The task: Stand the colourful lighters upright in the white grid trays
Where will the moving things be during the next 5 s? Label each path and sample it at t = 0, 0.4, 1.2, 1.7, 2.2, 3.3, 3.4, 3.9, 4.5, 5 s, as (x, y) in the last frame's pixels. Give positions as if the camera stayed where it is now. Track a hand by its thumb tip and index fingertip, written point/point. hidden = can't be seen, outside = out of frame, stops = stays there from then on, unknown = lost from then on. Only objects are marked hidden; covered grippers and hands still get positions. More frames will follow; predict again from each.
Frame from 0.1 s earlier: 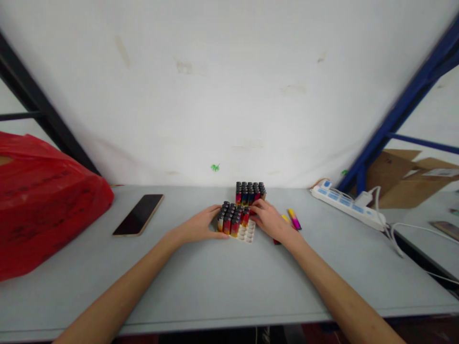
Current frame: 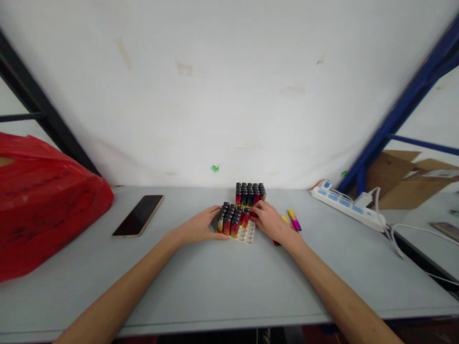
red and yellow lighter: hidden (262, 203) (264, 205) (266, 207) (264, 204) (244, 221) stops
red and yellow lighter: (275, 239) (275, 239) (275, 239) (275, 239) (275, 239) (275, 239) (275, 239) (267, 219) (259, 199) (256, 206)
right hand: (251, 217)/(248, 213) (256, 205)/(256, 203) (261, 195)/(259, 205) (257, 203)/(266, 215) (259, 199)/(257, 207) (264, 206)/(266, 210) (267, 214)/(271, 214) (261, 212)/(262, 213) (261, 199)/(260, 194) (253, 201)/(260, 216)

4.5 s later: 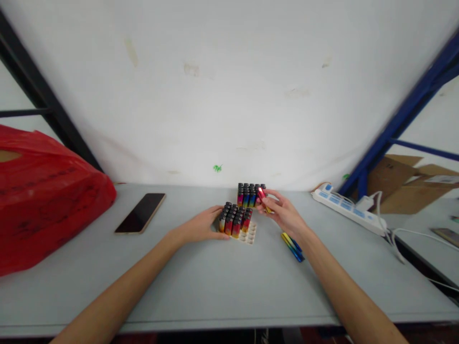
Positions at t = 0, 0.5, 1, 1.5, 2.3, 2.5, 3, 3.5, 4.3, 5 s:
red and yellow lighter: (264, 200) (260, 206) (263, 211) (261, 209) (247, 224) (246, 224) (245, 226) (245, 226) (245, 226) hidden
magenta and yellow lighter: (296, 222) (296, 222) (296, 222) (296, 222) (296, 222) (296, 222) (296, 222) (294, 198) (264, 213) (253, 221)
right hand: (264, 199)/(263, 195) (256, 202)/(262, 217) (253, 208)/(263, 222) (253, 207)/(258, 217) (243, 229)/(246, 220) (244, 228)/(247, 221) (292, 207)/(294, 208) (292, 200)/(293, 200) (254, 208)/(264, 222) (250, 222)/(255, 227)

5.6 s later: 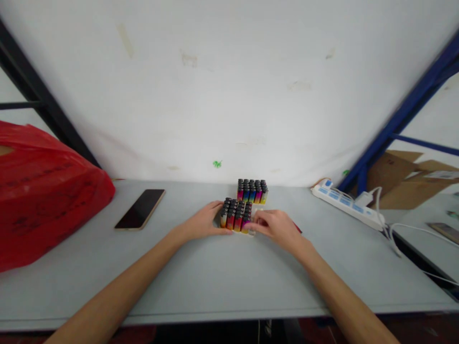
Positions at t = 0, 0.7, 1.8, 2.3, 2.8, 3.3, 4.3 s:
blue and yellow lighter: hidden (292, 240) (263, 198) (264, 208) (262, 210) (255, 210) (255, 210)
blue and yellow lighter: (292, 232) (292, 232) (292, 232) (292, 232) hidden hidden (277, 202)
right hand: (250, 221)/(259, 225) (292, 247)/(295, 244) (257, 193)/(259, 203) (256, 203)/(260, 215) (259, 204)/(261, 211) (256, 214)/(258, 214) (278, 199)/(277, 201)

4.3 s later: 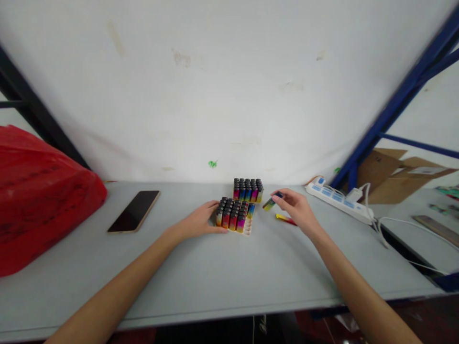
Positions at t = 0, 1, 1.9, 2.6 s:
blue and yellow lighter: (273, 201) (262, 209) (251, 214) (250, 214)
right hand: (273, 198)/(273, 199) (253, 206)/(261, 216) (251, 214)/(255, 217) (290, 217)/(291, 215)

